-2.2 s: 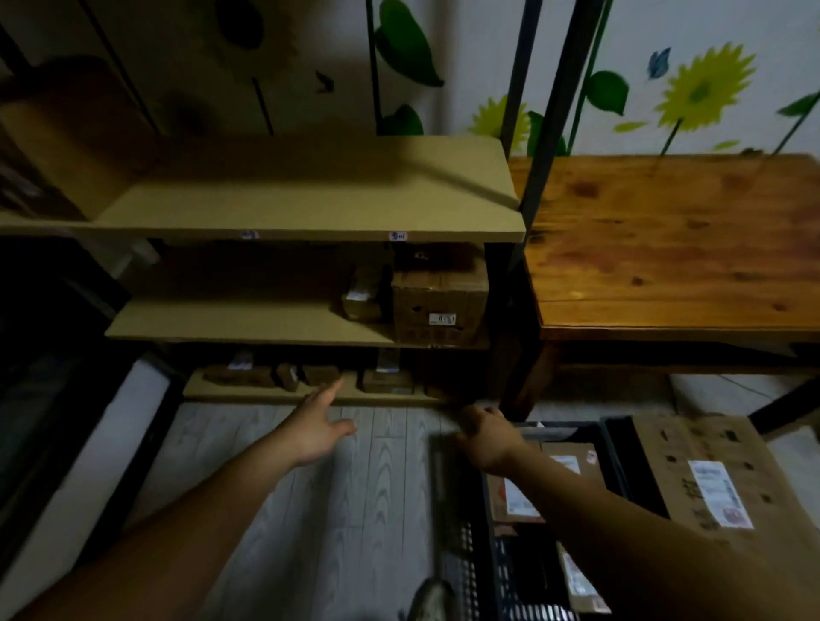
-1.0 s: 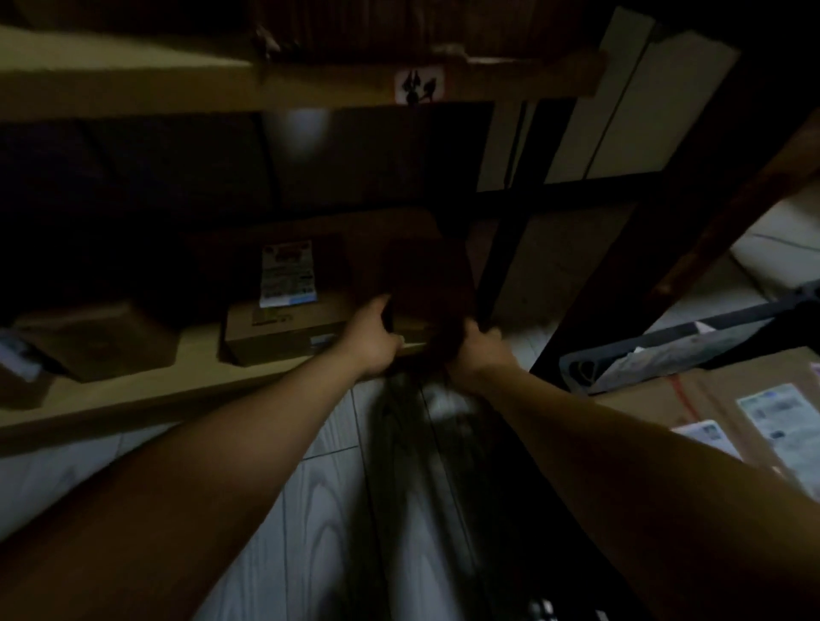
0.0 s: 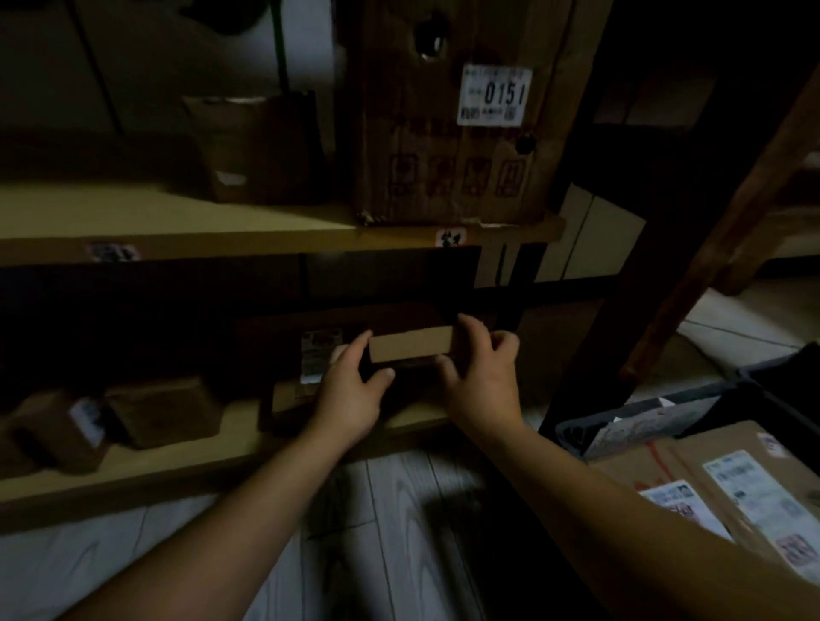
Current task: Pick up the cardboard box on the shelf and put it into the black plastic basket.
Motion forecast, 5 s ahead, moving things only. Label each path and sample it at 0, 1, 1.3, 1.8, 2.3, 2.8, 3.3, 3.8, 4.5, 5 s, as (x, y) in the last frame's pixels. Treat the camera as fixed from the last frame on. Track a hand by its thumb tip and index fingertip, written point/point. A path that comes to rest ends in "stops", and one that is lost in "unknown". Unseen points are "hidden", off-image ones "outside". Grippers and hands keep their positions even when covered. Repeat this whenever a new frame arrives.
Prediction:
flat cardboard mailer box with white label: (413, 348) (387, 367) (384, 369) (430, 382) (638, 421) outside outside outside outside outside
left hand: (387, 366)/(368, 326) (341, 352)/(315, 298) (334, 358)/(312, 313) (387, 384)/(370, 322) (590, 406)/(580, 352) outside outside outside (622, 459)/(626, 379) (308, 412)/(289, 367)
right hand: (440, 355)/(463, 307) (446, 320)/(465, 281) (414, 364)/(452, 284) (465, 368)/(493, 306) (702, 415)/(738, 365) outside outside outside (694, 432)/(716, 399) (378, 403)/(394, 375)

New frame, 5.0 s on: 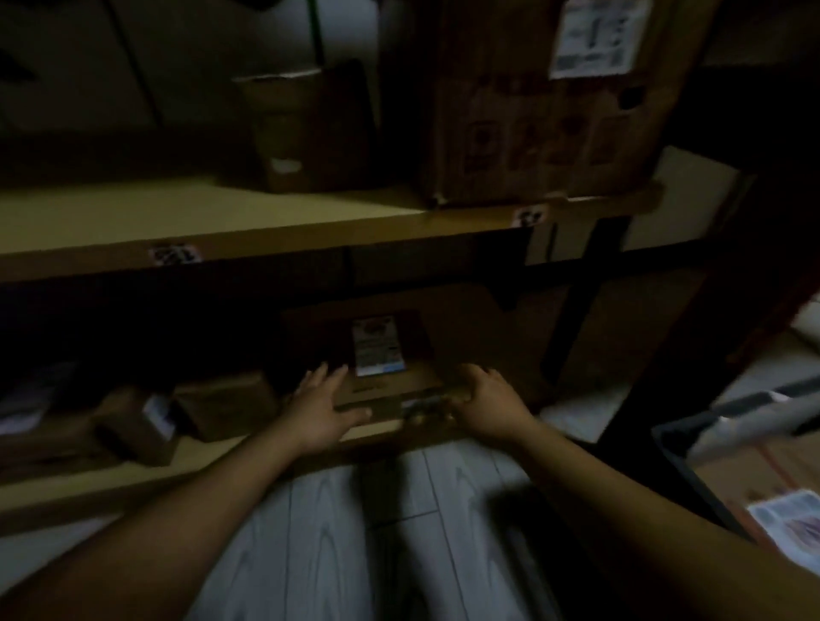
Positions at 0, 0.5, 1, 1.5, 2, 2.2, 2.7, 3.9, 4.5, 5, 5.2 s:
square cardboard box with blue-cornered label: (382, 365) (376, 399) (370, 385) (360, 381) (448, 412) (532, 385) hidden hidden outside outside outside
left hand: (370, 408)/(346, 361) (351, 408)/(337, 393) (330, 446)/(293, 390) (311, 448)/(273, 388) (384, 511)/(323, 406) (458, 546)/(326, 372) unknown
right hand: (443, 398)/(456, 367) (403, 415)/(422, 400) (406, 429)/(440, 377) (398, 433)/(436, 376) (532, 485)/(554, 370) (721, 510)/(686, 332) unknown

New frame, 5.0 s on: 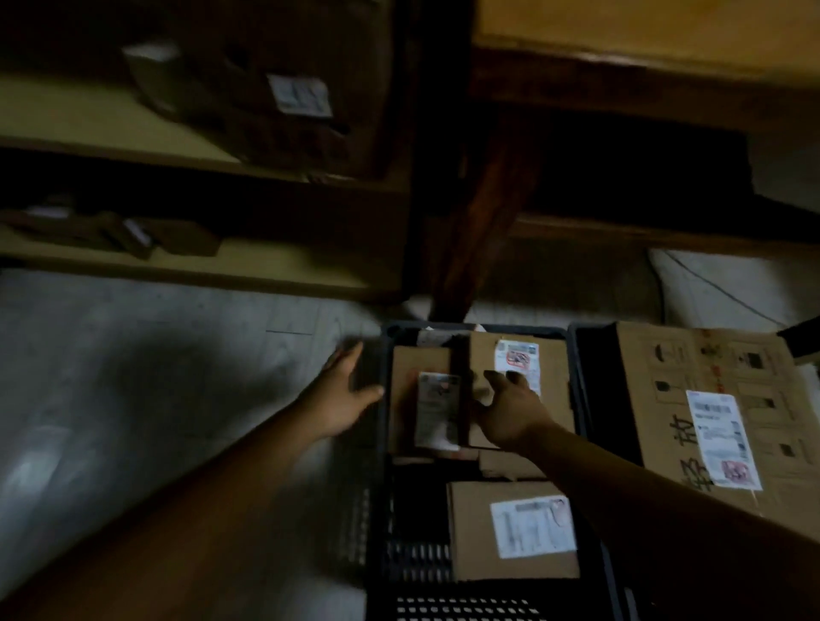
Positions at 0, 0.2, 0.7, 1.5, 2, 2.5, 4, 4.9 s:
narrow taped cardboard box with blue-lettered sticker: (182, 237) (182, 237) (182, 237) (184, 210) (177, 235) (161, 233) (141, 228) (97, 231)
left hand: (382, 382)/(366, 334) (202, 357)/(186, 304) (21, 248)/(14, 210) (164, 211)/(165, 205) (162, 262)/(154, 236) (133, 239)/(135, 222) (132, 264)/(109, 224) (85, 280)/(82, 223)
right hand: (469, 399)/(485, 376) (335, 387)/(365, 361) (139, 293)/(187, 273) (181, 229)/(203, 218) (172, 266)/(191, 233) (172, 257)/(183, 224) (163, 252)/(172, 229) (129, 273)/(167, 225)

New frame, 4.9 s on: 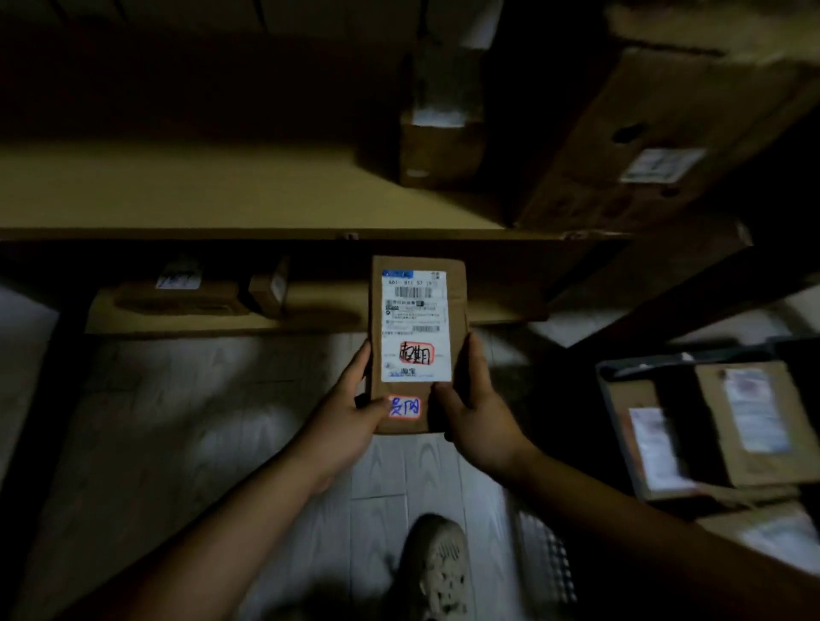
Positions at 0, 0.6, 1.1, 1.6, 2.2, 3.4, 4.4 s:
narrow taped cardboard box with blue-lettered sticker: (419, 343) (638, 476) (697, 435) (676, 427) stops
flat cardboard box with red-bordered sticker: (270, 289) (270, 289) (270, 289) (270, 289) (270, 289) (265, 270) (267, 291)
left hand: (392, 395)/(372, 329) (620, 550)/(604, 461) (726, 507)/(692, 442) (694, 485)/(672, 432) (496, 421)/(461, 368) (279, 285)/(271, 259) (236, 338)/(216, 295)
right hand: (435, 379)/(471, 319) (682, 550)/(755, 484) (749, 476)/(766, 432) (716, 470)/(709, 441) (600, 429)/(606, 381) (290, 321)/(302, 297) (267, 334)/(282, 289)

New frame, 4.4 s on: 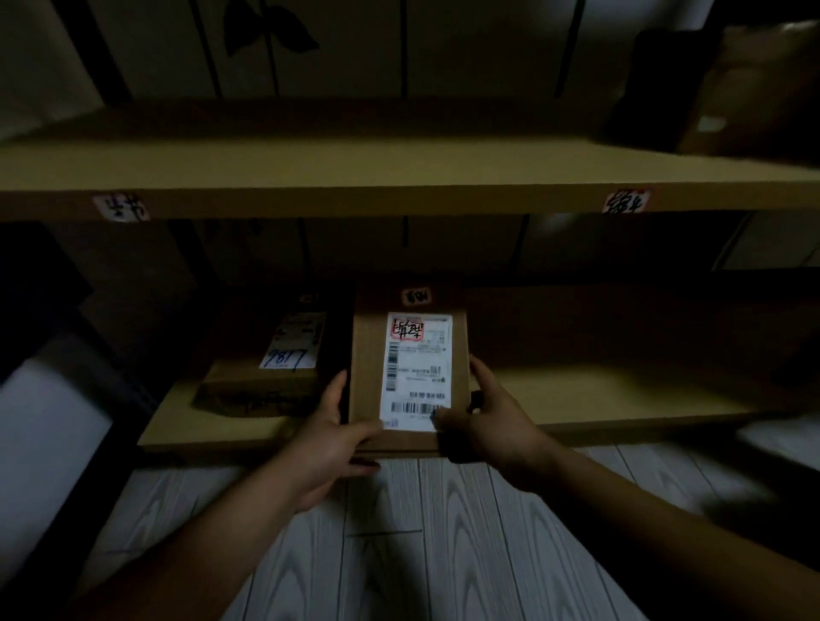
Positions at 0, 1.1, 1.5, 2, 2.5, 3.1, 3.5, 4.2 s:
flat cardboard box with red-bordered sticker: (409, 369) (409, 360) (416, 356) (415, 388) (670, 374) hidden hidden hidden
left hand: (384, 426)/(354, 364) (378, 392)/(336, 336) (376, 417)/(347, 336) (370, 441)/(351, 369) (632, 505)/(560, 353) unknown
right hand: (436, 418)/(452, 349) (465, 393)/(466, 348) (458, 423)/(479, 341) (454, 455)/(471, 374) (771, 514)/(725, 397) unknown

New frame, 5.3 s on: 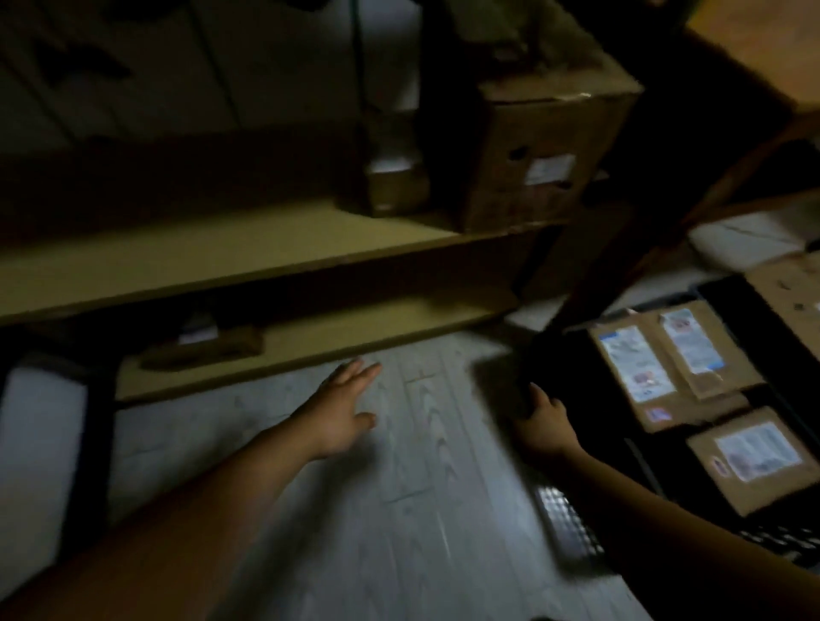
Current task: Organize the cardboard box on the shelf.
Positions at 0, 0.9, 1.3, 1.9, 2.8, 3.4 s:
left hand: (379, 409)/(379, 354) (174, 375)/(149, 351) (164, 337)/(144, 337) (185, 375)/(164, 358) (184, 399)/(135, 369) (184, 377)/(170, 360)
right hand: (498, 412)/(532, 381) (236, 343)/(267, 327) (233, 319)/(253, 317) (244, 345)/(255, 338) (238, 372)/(246, 332) (236, 354)/(239, 334)

